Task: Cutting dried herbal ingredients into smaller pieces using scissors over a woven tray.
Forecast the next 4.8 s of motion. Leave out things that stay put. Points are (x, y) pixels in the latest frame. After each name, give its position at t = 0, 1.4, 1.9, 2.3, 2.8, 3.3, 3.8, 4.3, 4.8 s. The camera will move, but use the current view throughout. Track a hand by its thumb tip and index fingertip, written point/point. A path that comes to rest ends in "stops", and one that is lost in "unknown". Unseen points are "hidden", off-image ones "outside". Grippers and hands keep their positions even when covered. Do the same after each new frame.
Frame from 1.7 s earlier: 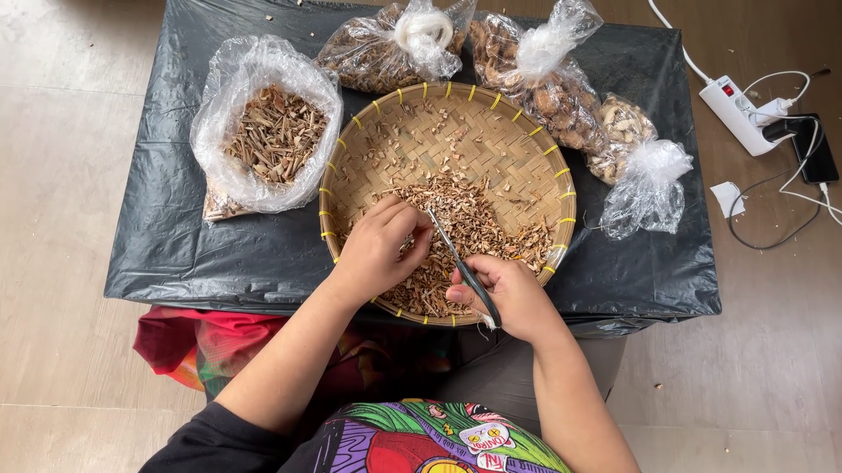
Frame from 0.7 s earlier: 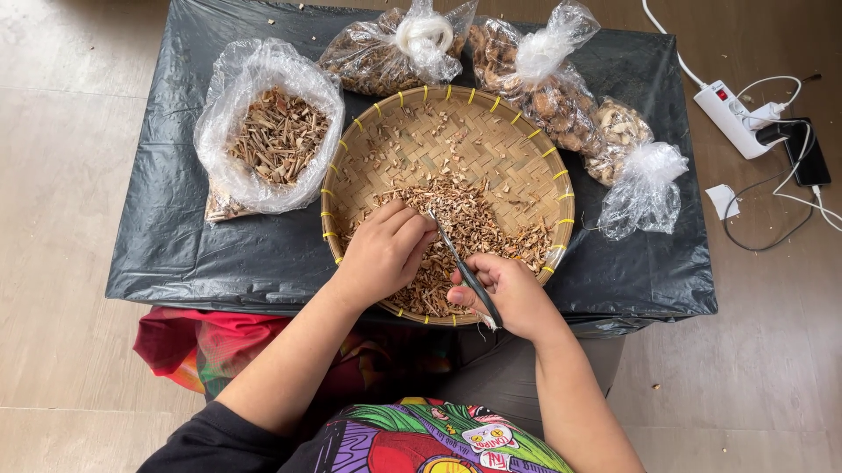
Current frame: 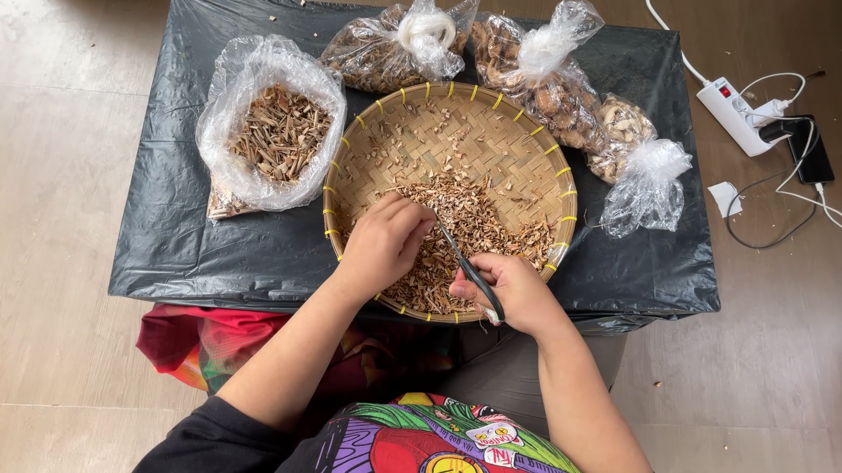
black-handled scissors: (466, 267) (466, 268) (465, 268) (465, 268) (464, 268) (465, 264) (468, 261) (467, 258) (494, 241)
left hand: (429, 222)/(431, 222) (439, 225)/(432, 228) (436, 225)/(429, 227) (437, 228)/(431, 229) (437, 228)/(432, 229) (429, 225)/(427, 222) (410, 235)/(406, 230) (413, 235)/(409, 232) (439, 227)/(437, 224)
right hand: (453, 289)/(459, 286) (447, 298)/(457, 284) (450, 294)/(457, 287) (447, 299)/(455, 284) (449, 296)/(455, 288) (451, 292)/(457, 280) (456, 287)/(460, 268) (451, 292)/(474, 260) (469, 276)/(499, 230)

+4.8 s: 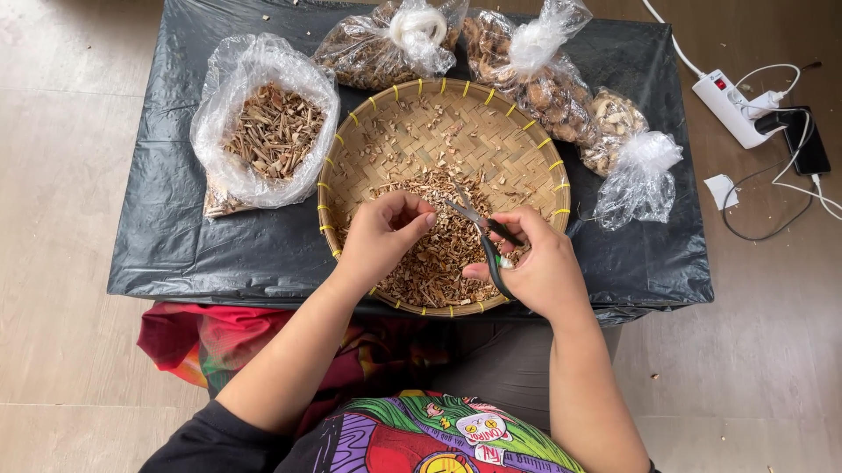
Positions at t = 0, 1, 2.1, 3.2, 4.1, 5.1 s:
black-handled scissors: (487, 234) (487, 236) (482, 237) (482, 239) (503, 208) (469, 232)
dried herb sliver: (437, 212) (447, 198) (445, 196) (445, 198) hidden hidden
left hand: (432, 221)/(429, 219) (440, 207)/(440, 202) (436, 202)/(433, 200) (436, 204)/(431, 201) (417, 222)/(418, 215) (430, 212)/(427, 207)
right hand: (462, 269)/(492, 224) (479, 256)/(490, 240) (473, 257)/(485, 243) (469, 260)/(483, 243) (471, 238)/(514, 193) (460, 260)/(478, 234)

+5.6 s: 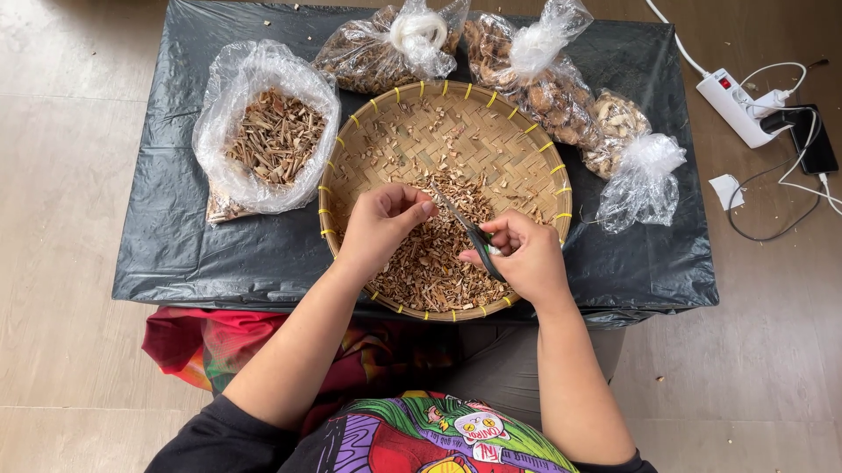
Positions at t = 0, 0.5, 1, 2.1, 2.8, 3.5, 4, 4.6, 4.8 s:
black-handled scissors: (475, 233) (468, 234) (480, 222) (496, 205) (487, 219) (492, 228) (471, 248) stops
dried herb sliver: hidden hidden hidden hidden hidden (414, 196) (439, 200) stops
left hand: (431, 206)/(431, 204) (429, 207)/(428, 209) (403, 202)/(405, 194) (374, 190)/(383, 187) (383, 186)/(383, 187) (417, 207)/(412, 197) (439, 219)/(434, 210) stops
right hand: (462, 258)/(481, 233) (459, 263)/(481, 237) (464, 249)/(488, 225) (481, 230)/(511, 209) (480, 265)/(510, 209) (474, 262)/(503, 224) (460, 273)/(480, 250) (464, 261)/(480, 250) (462, 264)/(476, 252)

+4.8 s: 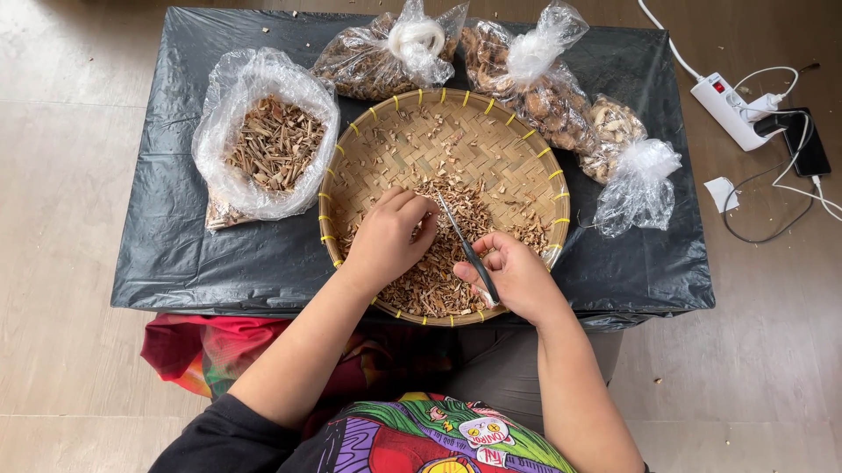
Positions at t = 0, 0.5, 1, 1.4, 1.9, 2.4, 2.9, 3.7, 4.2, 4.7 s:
black-handled scissors: (468, 250) (469, 249) (468, 249) (469, 248) (469, 248) (468, 249) (468, 249) (469, 247) (474, 245) (417, 259)
left hand: (430, 217)/(431, 216) (431, 217)/(429, 213) (428, 215)/(428, 213) (429, 213)/(428, 212) (432, 214)/(430, 213) (431, 218)/(427, 212) (429, 212)/(426, 208) (431, 214)/(428, 212) (434, 208)/(426, 210) (266, 174)/(276, 158)
right hand: (458, 268)/(473, 255) (461, 264)/(472, 257) (460, 266)/(472, 257) (461, 269)/(473, 257) (461, 269)/(472, 256) (461, 266)/(470, 259) (461, 273)/(471, 256) (459, 267)/(471, 252) (458, 270)/(479, 243) (416, 287)/(426, 245)

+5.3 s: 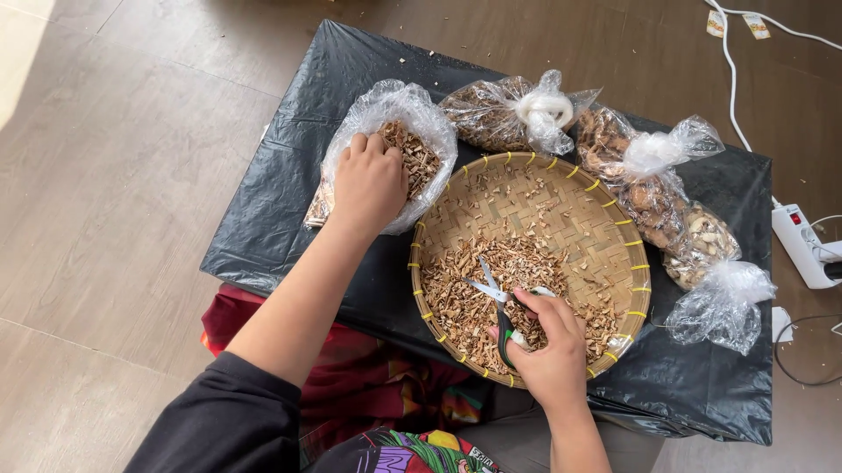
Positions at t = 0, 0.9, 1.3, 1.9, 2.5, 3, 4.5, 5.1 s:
black-handled scissors: (504, 304) (507, 304) (508, 303) (518, 303) (568, 305) (544, 317) (542, 311) (542, 308)
pinch of dried herb sticks: hidden hidden (400, 181) (426, 194) (516, 265) (532, 265) (531, 269) (529, 258)
left hand: (401, 166)/(390, 162) (379, 181)/(398, 154) (397, 181)/(388, 179) (436, 198)/(423, 196) (508, 278)/(516, 265) (522, 271)/(525, 262) (526, 274)/(524, 269) (519, 264)/(525, 264)
right hand: (493, 337)/(516, 293) (495, 337)/(518, 292) (496, 337)/(518, 293) (501, 329)/(531, 293) (538, 319)/(572, 292) (526, 336)/(545, 310) (529, 329)/(536, 316) (533, 322)/(535, 318)

